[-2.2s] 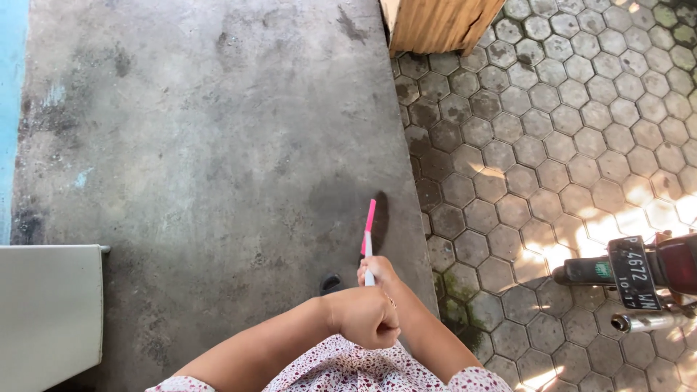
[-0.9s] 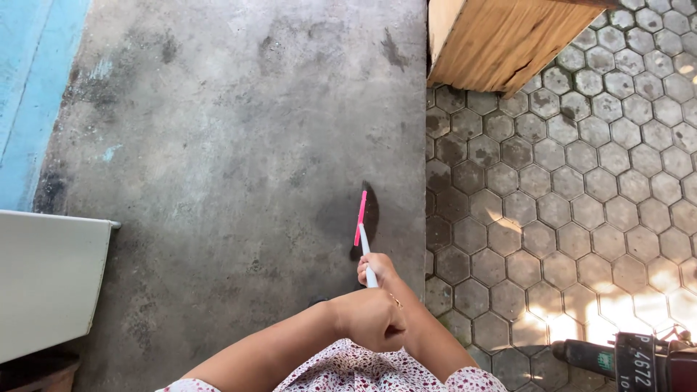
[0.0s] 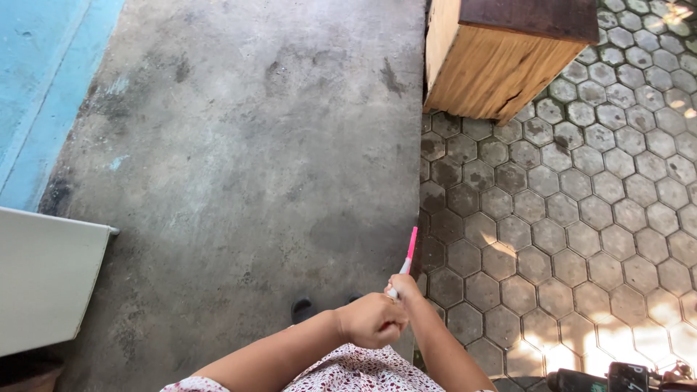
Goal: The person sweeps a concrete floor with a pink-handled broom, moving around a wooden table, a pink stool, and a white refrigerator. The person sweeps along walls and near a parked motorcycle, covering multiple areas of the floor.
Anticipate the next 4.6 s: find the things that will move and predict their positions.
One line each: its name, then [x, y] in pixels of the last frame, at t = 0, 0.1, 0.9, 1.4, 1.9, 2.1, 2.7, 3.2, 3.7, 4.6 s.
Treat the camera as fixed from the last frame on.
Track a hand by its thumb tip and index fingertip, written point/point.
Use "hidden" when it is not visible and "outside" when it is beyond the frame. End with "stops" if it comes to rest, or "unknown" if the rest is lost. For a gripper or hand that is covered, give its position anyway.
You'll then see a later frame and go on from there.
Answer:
pink broom with white handle: [406, 266] [400, 265] [414, 245] [391, 249] [362, 211] [394, 206] [365, 204] [393, 189] [387, 205] [420, 187]
left hand: [390, 327]/[388, 334] [376, 323]/[374, 329] [436, 357]/[415, 352] [381, 314]/[362, 316] [385, 285]/[368, 288] [392, 278]/[375, 281] [377, 252]/[361, 256] [413, 254]/[394, 258] [391, 252]/[375, 257] [410, 236]/[394, 239]
right hand: [391, 282]/[392, 280] [384, 281]/[387, 278] [406, 272]/[407, 271] [379, 271]/[381, 270] [363, 240]/[363, 239] [386, 237]/[387, 236] [361, 230]/[360, 230] [389, 223]/[388, 221] [377, 232]/[379, 230] [408, 220]/[407, 218]

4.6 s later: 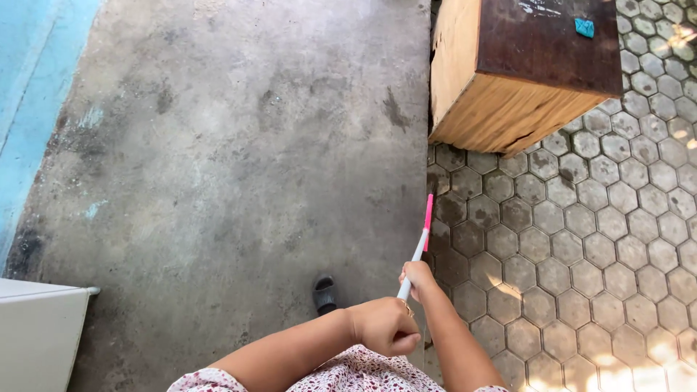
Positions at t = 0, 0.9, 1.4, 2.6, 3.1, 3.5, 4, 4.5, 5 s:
pink broom with white handle: [419, 249] [391, 228] [384, 233] [333, 234] [282, 260] [280, 353] [291, 349] [281, 308] [260, 345]
left hand: [412, 337]/[393, 339] [419, 329]/[400, 331] [397, 289]/[381, 295] [393, 272]/[382, 289] [385, 285]/[369, 294] [353, 277]/[357, 293] [342, 276]/[345, 288] [340, 276]/[342, 287] [351, 308]/[356, 324]
right hand: [406, 270]/[405, 269] [390, 250]/[389, 250] [378, 252]/[379, 252] [347, 245]/[347, 243] [309, 251]/[309, 252] [299, 323]/[301, 324] [306, 314]/[306, 313] [302, 276]/[304, 280] [286, 311]/[287, 313]

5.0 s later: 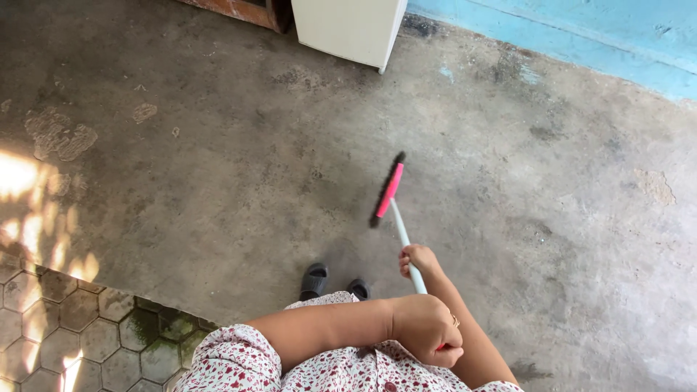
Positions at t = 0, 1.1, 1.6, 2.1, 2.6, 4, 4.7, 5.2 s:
pink broom with white handle: [403, 233] [429, 243] [355, 213] [375, 210] [379, 190] [373, 178] [437, 183] [369, 159]
left hand: [456, 350]/[434, 347] [470, 342]/[450, 338] [436, 303]/[415, 301] [430, 291]/[418, 291] [433, 274]/[410, 273] [461, 245]/[442, 249] [491, 245]/[467, 246] [441, 219]/[425, 223]
right hand: [403, 253]/[403, 254] [430, 265]/[428, 264] [366, 230]/[366, 231] [387, 230]/[387, 231] [388, 215]/[386, 214] [382, 200]/[381, 200] [436, 209]/[434, 208] [376, 182]/[375, 182]

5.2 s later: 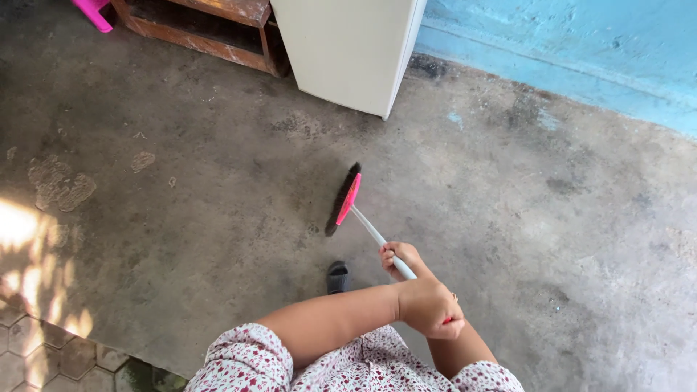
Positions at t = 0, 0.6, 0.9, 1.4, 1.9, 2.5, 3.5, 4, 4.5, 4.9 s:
pink broom with white handle: [376, 234] [412, 224] [386, 212] [403, 243] [449, 234] [402, 225] [386, 206] [427, 218] [420, 188] [426, 203]
left hand: [458, 322]/[440, 322] [446, 302]/[424, 299] [449, 313]/[430, 309] [498, 357]/[479, 358] [511, 356]/[486, 353] [490, 318]/[472, 317] [478, 297]/[457, 299] [499, 298]/[478, 296] [499, 285]/[473, 287] [502, 295]/[481, 297]
right hand: [384, 247]/[383, 249] [419, 241]/[414, 240] [393, 231]/[392, 231] [414, 264]/[414, 263] [449, 257]/[448, 257] [408, 243]/[410, 243] [393, 230]/[395, 229] [430, 242]/[431, 242] [422, 214]/[422, 214] [429, 228]/[430, 228]

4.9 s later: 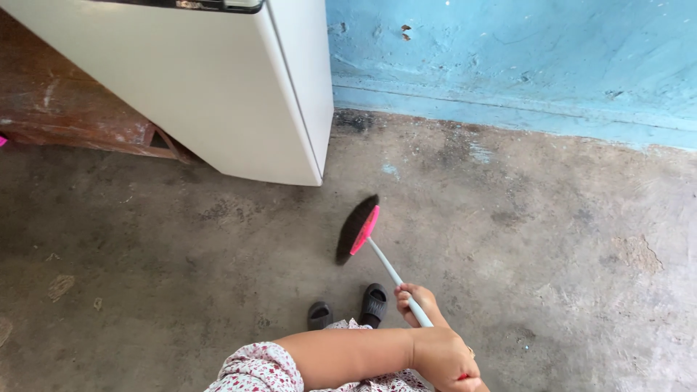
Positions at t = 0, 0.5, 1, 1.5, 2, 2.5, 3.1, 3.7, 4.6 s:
pink broom with white handle: [390, 269] [418, 255] [371, 246] [437, 251] [365, 215] [408, 233] [363, 191] [424, 217] [395, 189]
left hand: [478, 386]/[459, 383] [474, 377]/[447, 375] [458, 338]/[444, 341] [486, 352]/[463, 352] [437, 310]/[420, 313] [442, 314]/[424, 315] [424, 275]/[407, 277] [457, 281]/[436, 281] [422, 254]/[421, 256]
right hand: [401, 286]/[402, 286] [420, 275]/[422, 273] [381, 263]/[382, 262] [435, 274]/[435, 272] [372, 237]/[373, 237] [410, 256]/[409, 255] [368, 217]/[369, 216] [419, 242]/[419, 241] [397, 215]/[397, 216]

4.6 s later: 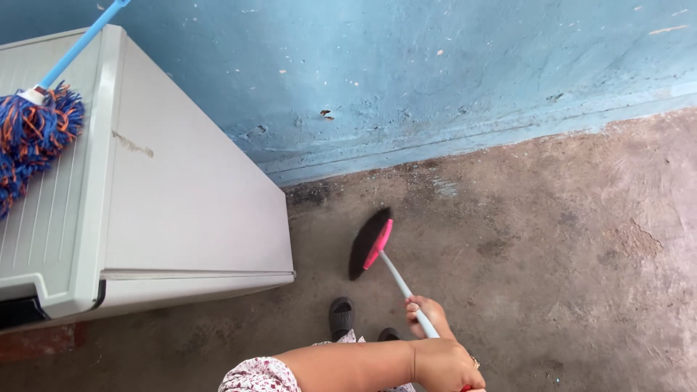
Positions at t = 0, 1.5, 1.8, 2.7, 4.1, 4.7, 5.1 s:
pink broom with white handle: [400, 282] [421, 262] [381, 250] [443, 259] [449, 253] [488, 264] [471, 259]
left hand: [460, 391]/outside outside/[466, 386] [469, 358]/[450, 356] outside [455, 366]/[443, 358] [462, 370]/[445, 354] [478, 374]/[460, 362]
right hand: [410, 297]/[410, 297] [418, 280]/[419, 279] [385, 268]/[385, 268] [436, 285]/[437, 283] [436, 277]/[433, 278] [463, 287]/[465, 287] [454, 281]/[452, 281]

